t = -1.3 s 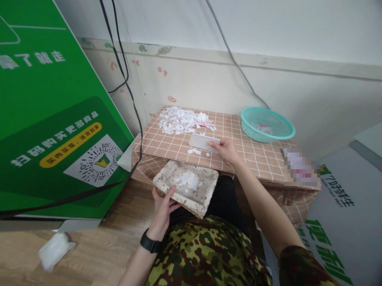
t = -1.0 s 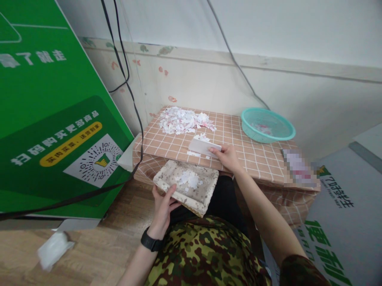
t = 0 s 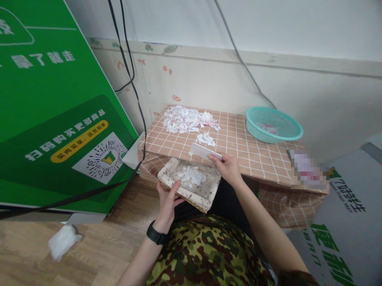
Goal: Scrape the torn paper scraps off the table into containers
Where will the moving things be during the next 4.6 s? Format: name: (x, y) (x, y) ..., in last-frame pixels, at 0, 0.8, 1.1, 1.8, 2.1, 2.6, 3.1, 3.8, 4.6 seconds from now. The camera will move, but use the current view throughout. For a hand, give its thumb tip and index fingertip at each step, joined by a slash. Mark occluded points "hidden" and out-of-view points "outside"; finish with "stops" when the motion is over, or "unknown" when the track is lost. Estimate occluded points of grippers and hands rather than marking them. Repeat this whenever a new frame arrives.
white plastic scraper card: (205, 153) (220, 142) (223, 144) (219, 141) (217, 144) (212, 146) (212, 149) (212, 154) (210, 148)
small bunch of torn paper scraps: (192, 156) (202, 138) (206, 139) (203, 140) (201, 141) (199, 146) (198, 150) (196, 158) (200, 138)
right hand: (211, 156)/(210, 160) (225, 144)/(225, 150) (226, 145)/(228, 154) (223, 143)/(223, 150) (222, 146)/(225, 156) (218, 147)/(220, 155) unknown

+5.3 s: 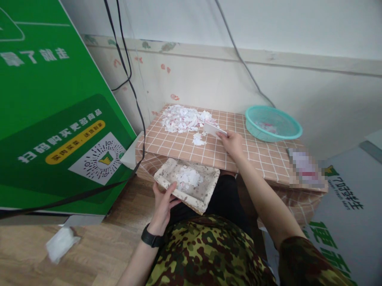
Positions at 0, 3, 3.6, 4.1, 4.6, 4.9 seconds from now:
white plastic scraper card: (214, 130) (212, 143) (213, 142) (208, 144) (201, 146) (198, 142)
small bunch of torn paper scraps: (199, 140) (190, 143) (190, 143) (187, 146) stops
right hand: (219, 132)/(221, 140) (216, 145)/(218, 153) (218, 144)/(219, 150) unknown

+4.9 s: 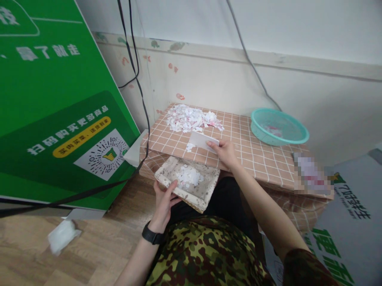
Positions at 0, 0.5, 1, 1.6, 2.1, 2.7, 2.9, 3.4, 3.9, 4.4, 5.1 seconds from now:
white plastic scraper card: (204, 142) (204, 140) (206, 145) (209, 145) (202, 147) (195, 149) (204, 140) (206, 137) (211, 141) (208, 136) (205, 136)
small bunch of torn paper scraps: (190, 147) (190, 147) (188, 149) (189, 148) (188, 154) (186, 161) (189, 156) (194, 144) stops
right hand: (208, 142)/(211, 150) (209, 141)/(211, 149) (211, 145)/(215, 152) (212, 145)/(219, 153) unknown

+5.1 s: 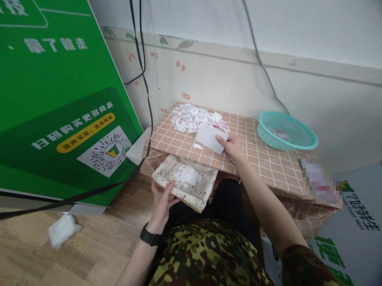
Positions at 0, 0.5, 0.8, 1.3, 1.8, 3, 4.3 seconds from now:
white plastic scraper card: (211, 137) (203, 152) (219, 135) (216, 135) (212, 139) (208, 146) (218, 143)
small bunch of torn paper scraps: (198, 146) (192, 163) (204, 140) (204, 143) (201, 150) (200, 155) (203, 150)
right hand: (217, 138)/(216, 140) (210, 149)/(208, 150) (223, 136)/(222, 139) (221, 134)/(221, 137) (219, 137)/(218, 139) (213, 144)/(213, 146) (226, 139)/(226, 143)

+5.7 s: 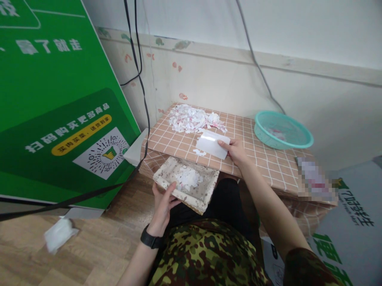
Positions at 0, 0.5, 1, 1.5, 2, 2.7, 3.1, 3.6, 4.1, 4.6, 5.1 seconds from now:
white plastic scraper card: (213, 144) (216, 144) (223, 139) (213, 143) (205, 152) (218, 137) (210, 137) (205, 146) (223, 134) (209, 135) (202, 147)
small bunch of torn paper scraps: (199, 153) (199, 141) (202, 141) (197, 149) (194, 165) (196, 141) (194, 145) (192, 156) (203, 135) (194, 144) hidden
right hand: (219, 142)/(219, 145) (223, 143)/(222, 144) (227, 137)/(227, 139) (220, 141)/(220, 144) (212, 149)/(211, 150) (222, 134)/(223, 136) (215, 135)/(215, 136) (210, 145)/(210, 147) (226, 131)/(227, 135) (215, 133)/(215, 136) (207, 147)/(206, 149)

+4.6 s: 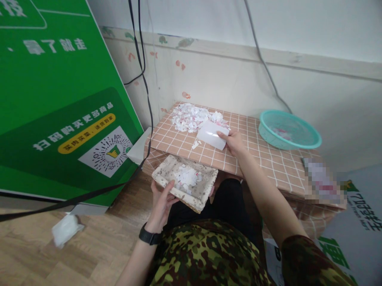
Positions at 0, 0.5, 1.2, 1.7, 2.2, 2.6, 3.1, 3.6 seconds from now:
white plastic scraper card: (213, 134) (205, 147) (223, 128) (217, 131) (213, 130) (210, 130) (210, 134) (215, 139)
right hand: (218, 133)/(219, 135) (210, 147)/(209, 148) (227, 126)/(228, 130) (222, 127)/(223, 131) unknown

